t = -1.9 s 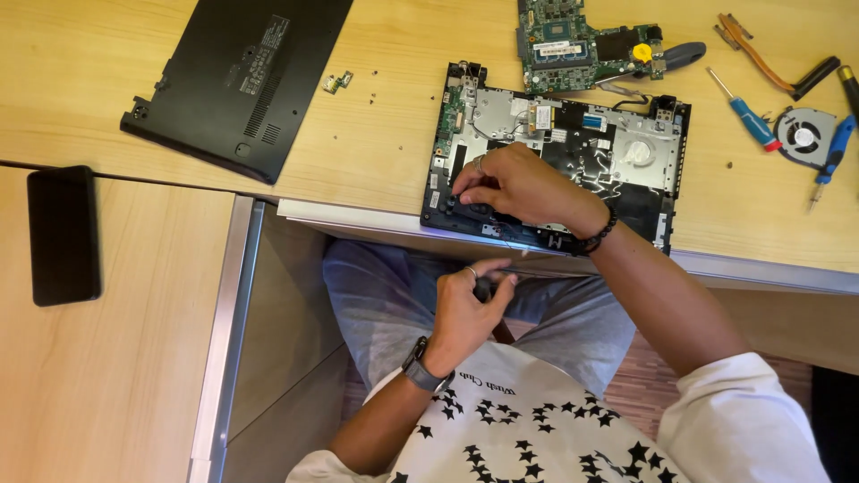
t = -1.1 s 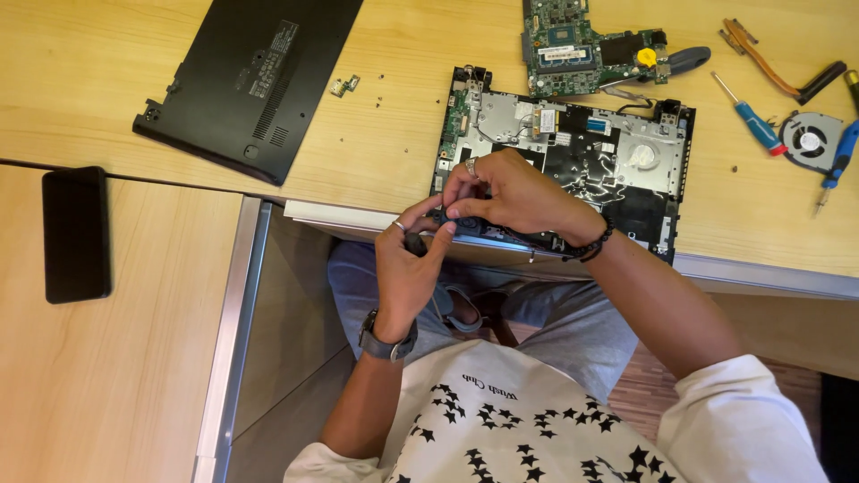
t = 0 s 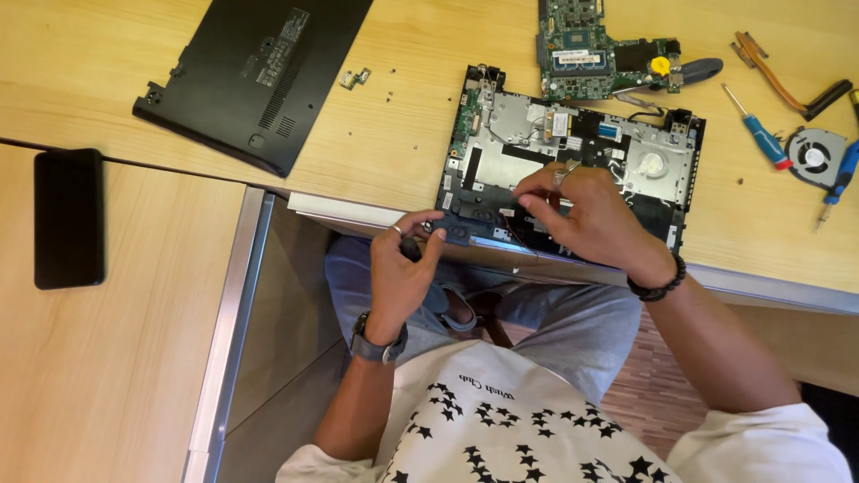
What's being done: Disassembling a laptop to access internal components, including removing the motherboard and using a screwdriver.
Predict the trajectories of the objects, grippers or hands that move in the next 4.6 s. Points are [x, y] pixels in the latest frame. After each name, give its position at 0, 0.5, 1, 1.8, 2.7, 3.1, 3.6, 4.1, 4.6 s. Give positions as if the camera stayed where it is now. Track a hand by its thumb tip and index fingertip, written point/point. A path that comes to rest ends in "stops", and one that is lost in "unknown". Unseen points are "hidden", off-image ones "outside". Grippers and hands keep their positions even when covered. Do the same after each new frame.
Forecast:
long black-handled screwdriver: [413, 250] [470, 211] [439, 203] [465, 109] [517, 142] [506, 144] [482, 157] [472, 168] [492, 160]
black laptop speaker module: [455, 229] [510, 195] [559, 172] stops
left hand: [439, 234]/[442, 216] [495, 195]/[496, 176] [445, 174]/[456, 139] [467, 110]/[508, 74] [520, 138]/[553, 102] [503, 139]/[542, 103] [514, 148]/[505, 122] [535, 130]/[523, 122] [538, 133]/[548, 108]
right hand: [525, 202]/[515, 194] [579, 164]/[539, 158] [566, 184]/[565, 152] [465, 202]/[451, 210] [479, 196]/[466, 205] [488, 195]/[459, 198] [490, 198]/[498, 204] [490, 198]/[476, 199] [466, 195]/[482, 193]

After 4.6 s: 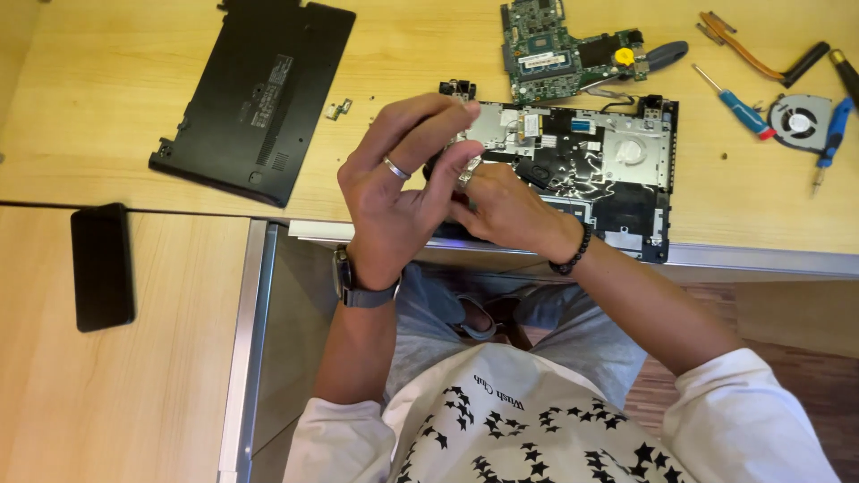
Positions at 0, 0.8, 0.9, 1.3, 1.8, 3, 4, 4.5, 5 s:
long black-handled screwdriver: [434, 166] [438, 153] [430, 161] [419, 180] [373, 181] [251, 214] stops
left hand: [472, 137]/[471, 116] [440, 144]/[458, 116] [475, 158]/[450, 119] [458, 173]/[436, 134] [375, 168]/[379, 133] [199, 209]/[146, 198] [208, 212]/[161, 199] stops
right hand: [445, 202]/[459, 198] [438, 206]/[447, 204] [447, 199]/[486, 203] [457, 231]/[463, 203] [435, 224]/[437, 210] [440, 213]/[447, 222] [462, 224]/[456, 238] [454, 224]/[440, 211] [453, 228]/[452, 238]

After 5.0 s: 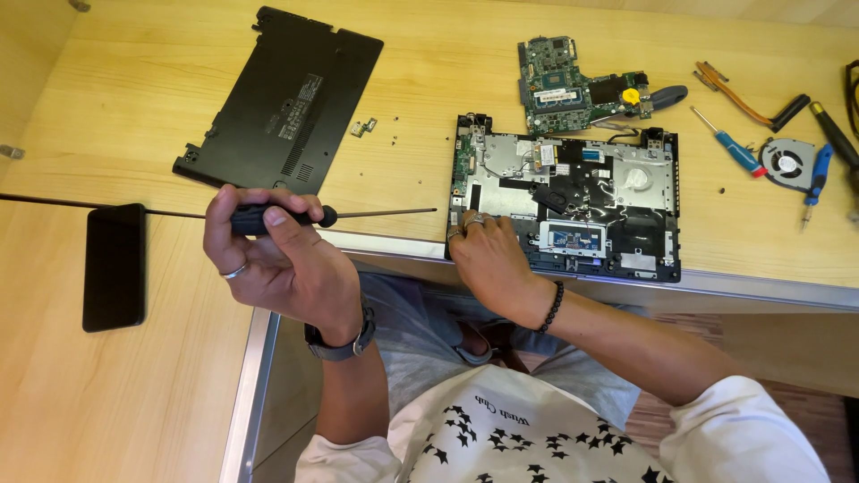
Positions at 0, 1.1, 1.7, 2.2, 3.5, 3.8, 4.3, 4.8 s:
long black-handled screwdriver: [314, 216] [290, 227] [342, 318] [342, 342] [348, 345] [350, 348] [377, 289] [446, 215]
black laptop speaker module: hidden hidden [477, 244] [477, 238] [479, 235] [499, 221] [661, 178] [706, 217]
left hand: [272, 208]/[232, 196] [243, 226]/[209, 216] [454, 267]/[465, 233] [453, 263]/[455, 241] [455, 256]/[454, 239] [456, 258]/[454, 238] [502, 238]/[506, 209] [521, 204]/[538, 210]
right hand: [471, 246]/[469, 256] [439, 207]/[427, 221] [494, 255]/[499, 239] [483, 252]/[492, 233] [483, 246]/[484, 229] [509, 222]/[493, 222] [671, 193]/[642, 168] [696, 232]/[697, 204]

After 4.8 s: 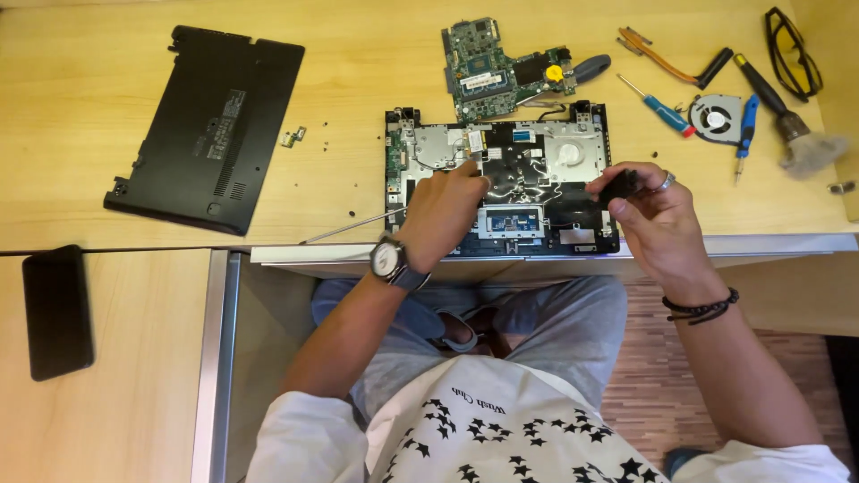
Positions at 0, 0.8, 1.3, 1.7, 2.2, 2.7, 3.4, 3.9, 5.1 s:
black laptop speaker module: [483, 184] [412, 232] [412, 229] [414, 229] [416, 230] [418, 229] [417, 229] [422, 229] [404, 237]
black laptop speaker module: [619, 188] [582, 232] [578, 232] [574, 233] [574, 232] [572, 236] [571, 231] [579, 234] [583, 235]
left hand: [452, 196]/[468, 200] [405, 242]/[412, 233] [414, 244]/[412, 237] [414, 243]/[411, 237] [415, 242]/[410, 239] [418, 242]/[412, 239] [420, 243]/[414, 239] [420, 244]/[414, 236] [405, 243]/[409, 231]
right hand: [612, 204]/[610, 176] [580, 242]/[576, 222] [580, 236]/[574, 225] [574, 242]/[572, 227] [572, 237]/[568, 225] [572, 246]/[573, 231] [575, 240]/[571, 221] [589, 239]/[589, 223] [581, 240]/[577, 223]

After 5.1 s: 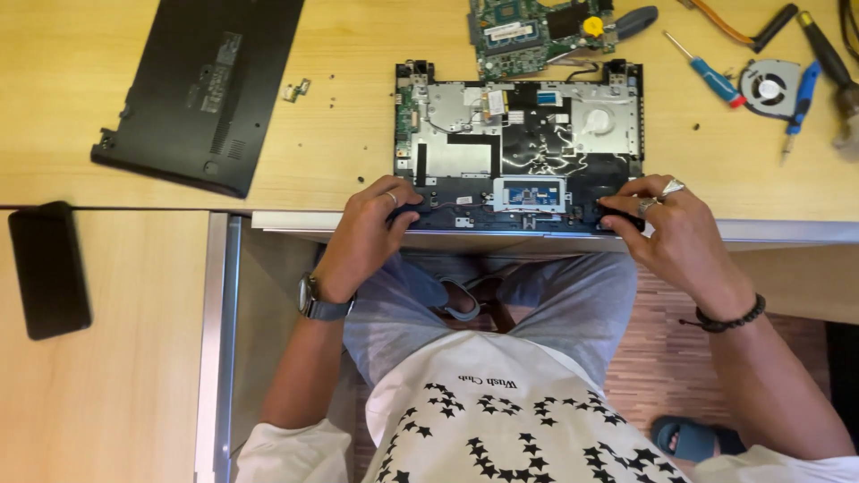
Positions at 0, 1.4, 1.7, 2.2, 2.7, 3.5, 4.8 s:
black laptop speaker module: [416, 209] [430, 210] [430, 209] [428, 207] [436, 215] stops
right hand: [607, 219]/[604, 200] [457, 221]/[451, 207] [454, 220]/[447, 206] [453, 218]/[444, 209] [451, 237]/[444, 203] [442, 228]/[430, 209] [459, 221]/[455, 210]

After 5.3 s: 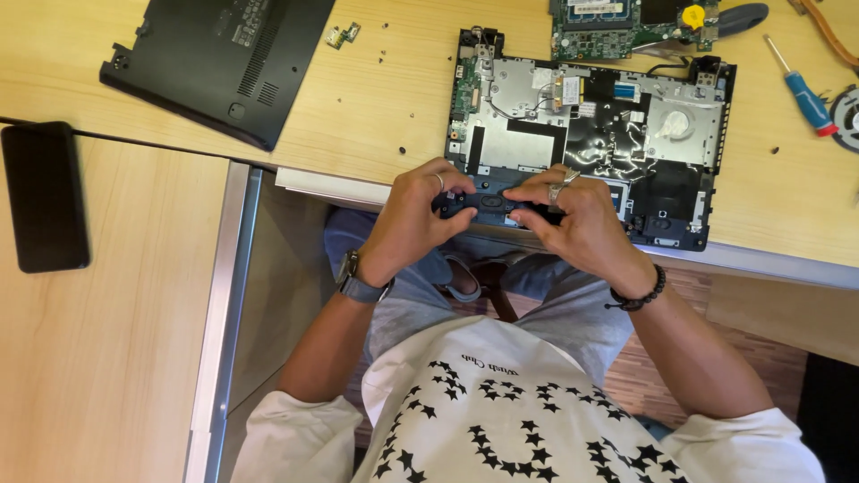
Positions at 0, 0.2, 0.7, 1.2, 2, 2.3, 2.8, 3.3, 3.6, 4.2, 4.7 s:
left hand: [471, 214]/[476, 190] [472, 217]/[480, 195] [460, 206]/[475, 186] [466, 217]/[479, 193] [464, 217]/[481, 194] [472, 218]/[491, 199] [476, 221]/[492, 201] [474, 217]/[484, 199] [478, 216]/[489, 185] [467, 215]/[474, 199] [468, 216]/[473, 204]
right hand: [511, 216]/[509, 197] [505, 218]/[505, 200] [498, 213]/[499, 192] [495, 215]/[496, 197] [518, 217]/[525, 203] [531, 213]/[531, 214] [537, 215]/[541, 222] [538, 209]/[534, 218] [526, 217]/[527, 204] [495, 220]/[492, 204] [517, 223]/[518, 201]

